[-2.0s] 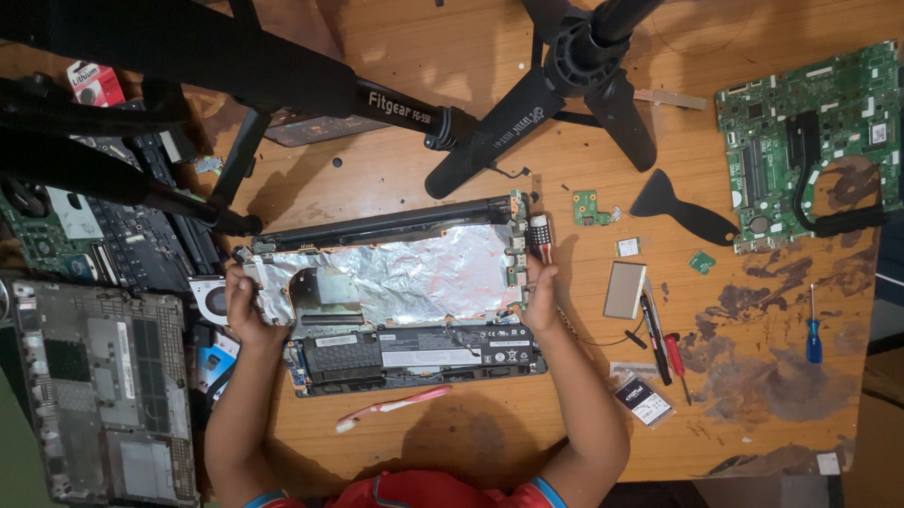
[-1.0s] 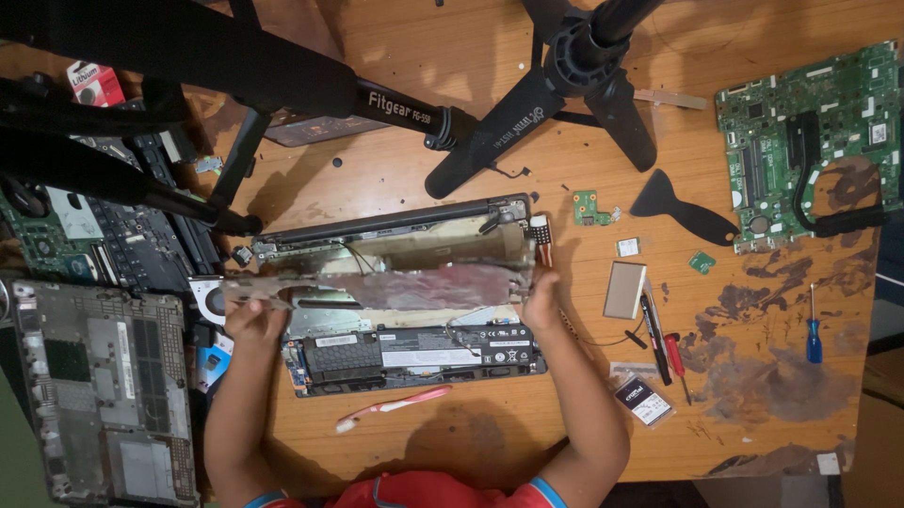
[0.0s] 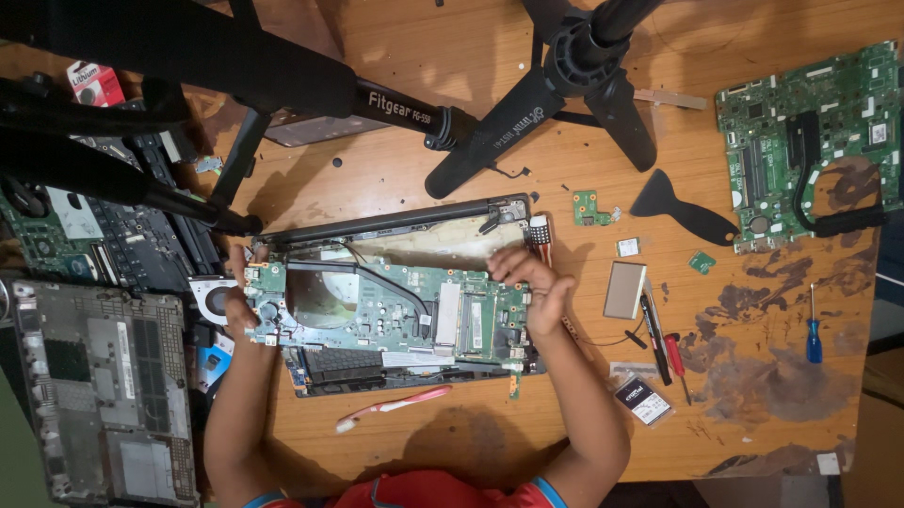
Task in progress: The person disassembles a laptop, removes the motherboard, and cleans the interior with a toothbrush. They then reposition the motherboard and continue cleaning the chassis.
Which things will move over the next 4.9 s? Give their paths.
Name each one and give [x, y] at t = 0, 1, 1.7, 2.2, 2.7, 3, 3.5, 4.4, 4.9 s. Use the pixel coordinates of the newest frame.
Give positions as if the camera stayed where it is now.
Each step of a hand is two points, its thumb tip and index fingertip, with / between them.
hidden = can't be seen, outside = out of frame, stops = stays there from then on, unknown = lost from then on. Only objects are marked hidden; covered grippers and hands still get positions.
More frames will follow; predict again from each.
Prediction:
green laptop motherboard with foil backing: [390, 310] [379, 305] [385, 308] [382, 304] [379, 293] [381, 282] [384, 280] [389, 307] [390, 303]
left hand: [250, 314]/[244, 294] [231, 280]/[243, 254] [254, 290]/[290, 279] [242, 288]/[275, 279] [233, 289]/[267, 279] [249, 290]/[274, 276] [251, 278]/[256, 269] [269, 278]/[265, 285] [289, 276]/[280, 262]
right hand: [576, 283]/[510, 289] [581, 272]/[515, 271] [583, 268]/[518, 270] [594, 268]/[531, 268] [589, 267]/[523, 267] [540, 266]/[511, 258] [547, 267]/[521, 259] [506, 270]/[495, 269] [479, 299]/[495, 275]

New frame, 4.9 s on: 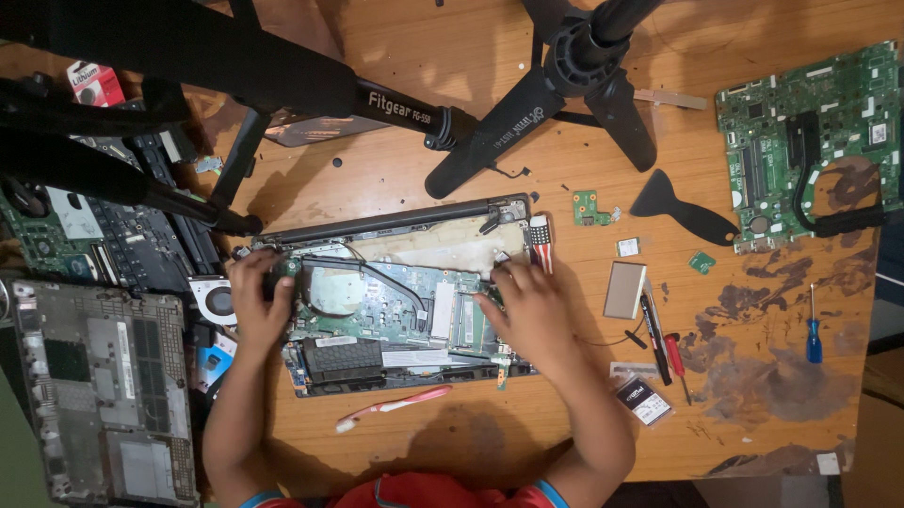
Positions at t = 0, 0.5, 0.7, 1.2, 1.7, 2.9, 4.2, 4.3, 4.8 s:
metal tweezers: [569, 323] [569, 323] [569, 323] [569, 323] [552, 292] hidden [460, 365] [463, 373] [415, 385]
left hand: [289, 277]/[280, 262] [266, 271]/[266, 264] [270, 270]/[269, 267] [275, 269]/[273, 267] [276, 268]/[274, 266] [281, 269]/[277, 266] stops
right hand: [479, 299]/[495, 275] [620, 304]/[631, 305] [712, 363]/[720, 355] [591, 324]/[598, 317] [571, 343]/[574, 341] [505, 340]/[498, 330] [429, 349]/[436, 343] [427, 351]/[438, 350] [387, 358]/[399, 362]

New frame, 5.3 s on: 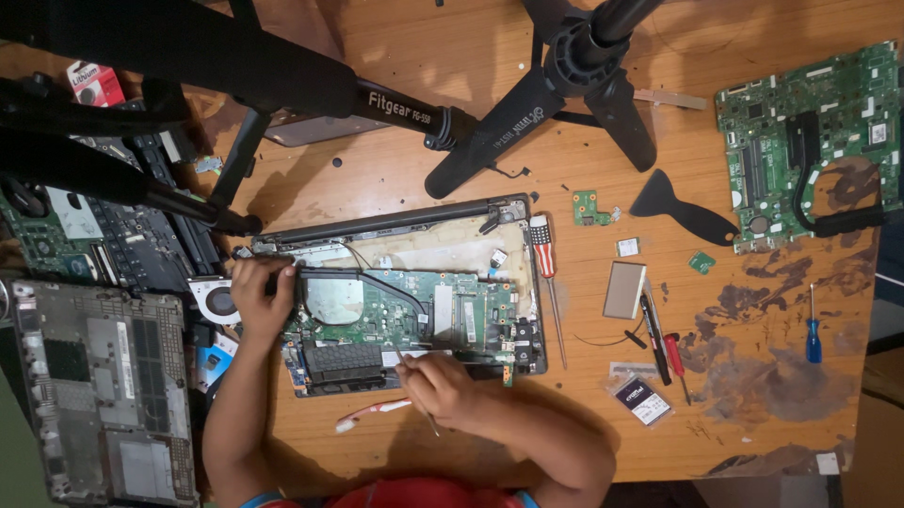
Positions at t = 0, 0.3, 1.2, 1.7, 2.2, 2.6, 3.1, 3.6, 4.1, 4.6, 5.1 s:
metal tweezers: [417, 392] [415, 367] [412, 361] [412, 364] [413, 362] [413, 362] [413, 365] [412, 365] [409, 371] stops
right hand: [398, 368]/[411, 373] [398, 353]/[413, 358] [397, 354]/[408, 355] [398, 358]/[410, 359] [400, 360]/[401, 356] [400, 361]/[394, 350] [397, 363]/[396, 354] [399, 363]/[396, 354] [396, 365]/[398, 359] [394, 363]/[396, 352] [394, 360]/[398, 345]

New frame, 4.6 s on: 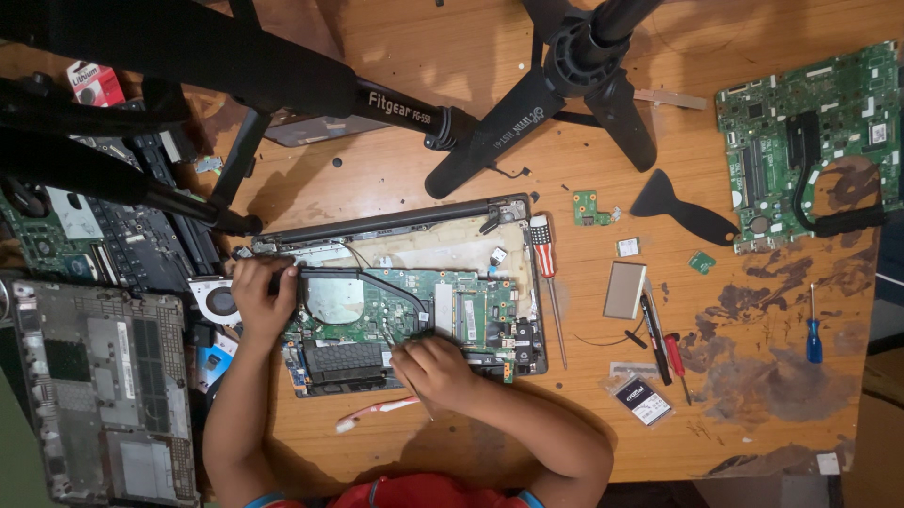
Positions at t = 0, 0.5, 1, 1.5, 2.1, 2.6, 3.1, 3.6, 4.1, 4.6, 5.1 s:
metal tweezers: [407, 375] [409, 378] [415, 380] [416, 380] [510, 326] [588, 283] stops
blue-handled screwdriver: [814, 330] [814, 330] [814, 330] [814, 330] [814, 330] [814, 330] [813, 333] [745, 308] [692, 287] [689, 308] [689, 308]
thin metal spudger: hidden hidden hidden hidden hidden hidden hidden [653, 313] [653, 313] [643, 300] [536, 358]
black marker pen: [655, 340] [655, 340] [655, 340] [655, 340] [655, 340] [655, 340] [655, 340] [655, 340] [655, 340] [638, 319] [644, 341]
right hand: [394, 364]/[397, 352] [395, 360]/[399, 345] [399, 356]/[401, 350] [403, 358]/[406, 352] [568, 304]/[584, 314] [777, 307]/[796, 314] [802, 321]/[811, 320] [728, 313]/[733, 315] [658, 309]/[668, 305] [653, 311]/[659, 306] [671, 309]/[673, 308]

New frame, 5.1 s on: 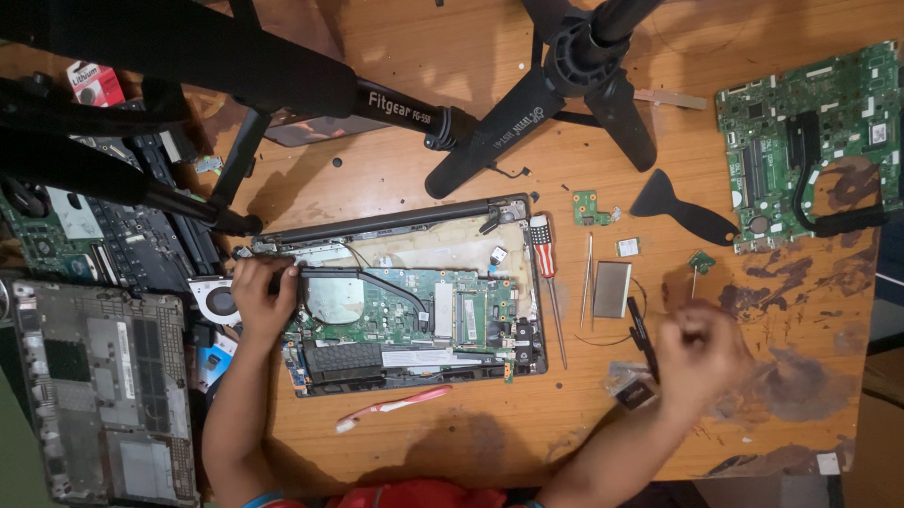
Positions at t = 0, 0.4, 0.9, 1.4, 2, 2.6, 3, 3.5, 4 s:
thin metal spudger: [537, 358] [442, 409] [395, 361] [416, 360] [418, 361] [417, 363] [429, 375] stops
right hand: [672, 308]/[673, 308] [434, 401]/[434, 399] [408, 386]/[406, 376] [407, 361]/[424, 371] [407, 359]/[426, 369] [409, 364]/[417, 363] [417, 359]/[427, 367] stops

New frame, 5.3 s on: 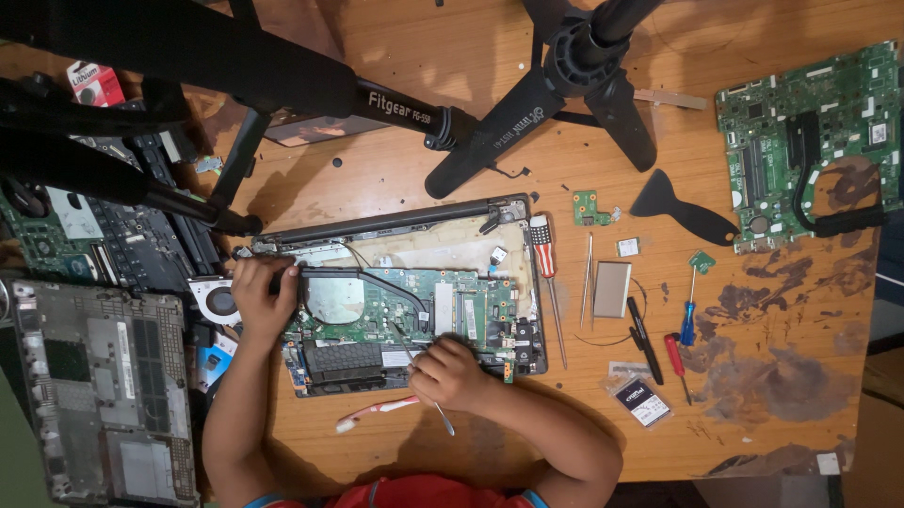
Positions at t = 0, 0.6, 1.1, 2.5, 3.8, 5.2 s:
thin metal spudger: [422, 384] [422, 384] [424, 383] [421, 377] [411, 377] [405, 372]
right hand: [412, 368]/[424, 376] [414, 369]/[426, 377] [411, 367]/[423, 375] [403, 367]/[408, 365] [404, 377]/[403, 371] [403, 383]/[396, 367]

